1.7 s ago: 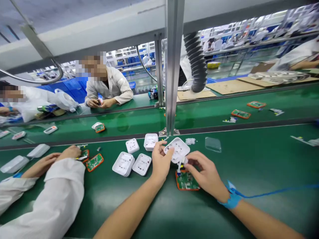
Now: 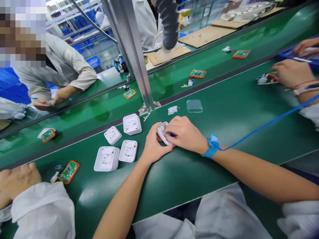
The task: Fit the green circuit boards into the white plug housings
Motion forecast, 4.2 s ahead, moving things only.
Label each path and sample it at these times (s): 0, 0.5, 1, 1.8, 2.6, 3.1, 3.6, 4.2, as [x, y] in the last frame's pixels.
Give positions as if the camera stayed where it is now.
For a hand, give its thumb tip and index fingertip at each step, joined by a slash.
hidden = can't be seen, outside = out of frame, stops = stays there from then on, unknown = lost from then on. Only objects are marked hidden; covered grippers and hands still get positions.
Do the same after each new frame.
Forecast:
green circuit board with orange rim: hidden hidden hidden hidden [182, 138] [171, 80] [161, 84] [138, 94]
white plug housing: [164, 133] [169, 132] [170, 133] [174, 131] [169, 135] [158, 67] [151, 80] [151, 80]
green circuit board with orange rim: [198, 74] [198, 74] [198, 74] [198, 74] [198, 74] [198, 74] [141, 79] [163, 136]
left hand: [174, 145]/[163, 123] [175, 147]/[165, 124] [175, 147]/[164, 122] [176, 145]/[162, 121] [173, 150]/[168, 122] [168, 139]/[160, 122] [159, 133]/[157, 123] [161, 132]/[161, 124]
right hand: [166, 133]/[166, 134] [168, 132]/[171, 137] [168, 132]/[170, 136] [174, 132]/[173, 134] [171, 136]/[166, 129] [164, 67]/[173, 71] [158, 87]/[162, 71] [170, 130]/[176, 117]

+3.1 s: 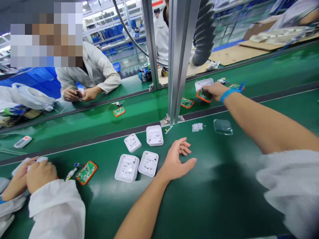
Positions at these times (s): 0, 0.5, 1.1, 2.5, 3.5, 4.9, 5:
green circuit board with orange rim: [204, 96] [198, 100] [185, 111] stops
white plug housing: [204, 85] [197, 98] stops
green circuit board with orange rim: [186, 103] [187, 94] [207, 141] [196, 179] [200, 175] [198, 177] [196, 175]
left hand: [197, 159]/[187, 137] [190, 152]/[185, 138] [194, 151]/[189, 140] [212, 173]/[205, 154] [202, 155]/[199, 156] [195, 157]/[197, 162] [194, 157]/[198, 162]
right hand: [193, 81]/[202, 86] [184, 99]/[190, 85] [199, 149]/[207, 135] [197, 159]/[198, 145] [206, 147]/[203, 144] [203, 156]/[199, 162] [204, 157]/[198, 161]

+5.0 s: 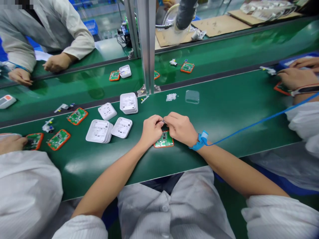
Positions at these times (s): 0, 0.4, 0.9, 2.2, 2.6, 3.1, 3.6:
green circuit board with orange rim: [164, 139] [175, 140] [177, 141] [168, 145] [167, 148] hidden hidden
white plug housing: [122, 127] [123, 126] [147, 136] [153, 142] [152, 142] [150, 142] [149, 144]
left hand: [162, 123]/[164, 126] [132, 137]/[132, 132] [134, 148]/[144, 144] [151, 153]/[149, 139] [151, 153]/[148, 138] [153, 153]/[148, 141] [154, 153]/[148, 142]
right hand: [168, 122]/[164, 126] [170, 126]/[172, 119] [167, 127]/[167, 127] [150, 137]/[154, 139] [149, 140]/[150, 140] [149, 140]/[152, 144] [149, 143]/[151, 147]

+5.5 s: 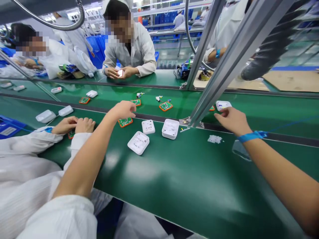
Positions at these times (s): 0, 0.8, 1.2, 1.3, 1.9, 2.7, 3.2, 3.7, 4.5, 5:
green circuit board with orange rim: [212, 108] [193, 106] stops
white plug housing: [224, 106] [196, 104] stops
green circuit board with orange rim: [166, 106] [171, 84] [195, 172] [193, 175] [186, 176] [180, 174] [177, 176] [180, 180] [182, 177] [180, 180]
left hand: [136, 117]/[137, 116] [170, 93]/[162, 85] [196, 190]/[200, 165] [201, 192]/[200, 165] [198, 163]/[195, 164] [192, 163]/[185, 157] [193, 162]/[183, 155] [192, 164]/[187, 160] [192, 161]/[190, 158] [190, 163]/[186, 154]
right hand: [213, 115]/[219, 114] [203, 149]/[198, 149] [212, 151]/[200, 138] [205, 154]/[199, 140] [193, 156]/[201, 151] [194, 156]/[190, 155] [199, 162]/[192, 159] [194, 154]/[193, 153] [198, 156]/[192, 158] [195, 158]/[191, 161]

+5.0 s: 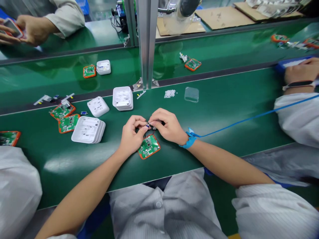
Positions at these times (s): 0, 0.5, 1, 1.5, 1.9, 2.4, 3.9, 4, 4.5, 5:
green circuit board with orange rim: [149, 146] [148, 149] [166, 145] [180, 131] hidden hidden hidden hidden hidden hidden
white plug housing: [122, 96] [122, 96] [122, 97] [149, 124] [160, 131] [160, 131] [157, 135] [157, 133] [163, 130] [162, 129]
left hand: [149, 128]/[144, 122] [148, 128]/[144, 124] [122, 107]/[123, 85] [151, 128]/[150, 111] [162, 142]/[156, 121] [163, 142]/[158, 127] [164, 145]/[154, 132] [164, 145]/[154, 132] [163, 146]/[155, 132] [160, 142]/[157, 130]
right hand: [152, 121]/[149, 126] [150, 124]/[147, 128] [160, 122]/[162, 115] [167, 117]/[162, 113] [156, 128]/[154, 125] [159, 124]/[160, 127] [158, 133]/[158, 136] [158, 133]/[159, 137] [162, 133]/[167, 134] [163, 133]/[157, 118]

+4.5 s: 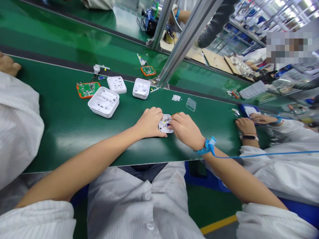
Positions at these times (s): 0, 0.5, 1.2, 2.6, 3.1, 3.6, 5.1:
green circuit board with orange rim: hidden hidden [182, 77] [157, 55] stops
white plug housing: [166, 123] [165, 122] [189, 67] [164, 62] stops
green circuit board with orange rim: [148, 70] [148, 70] [148, 70] [157, 107] [159, 134] [163, 131] [165, 129]
left hand: [165, 136]/[160, 122] [164, 131]/[164, 120] [152, 111]/[151, 97] [146, 94]/[153, 92] [170, 115]/[167, 122] [170, 122]/[171, 123] [169, 118]/[169, 119]
right hand: [167, 124]/[170, 127] [166, 126]/[164, 112] [180, 66]/[184, 70] [152, 117]/[157, 89] [168, 107]/[160, 106] [169, 105]/[170, 109] [174, 110]/[177, 111]

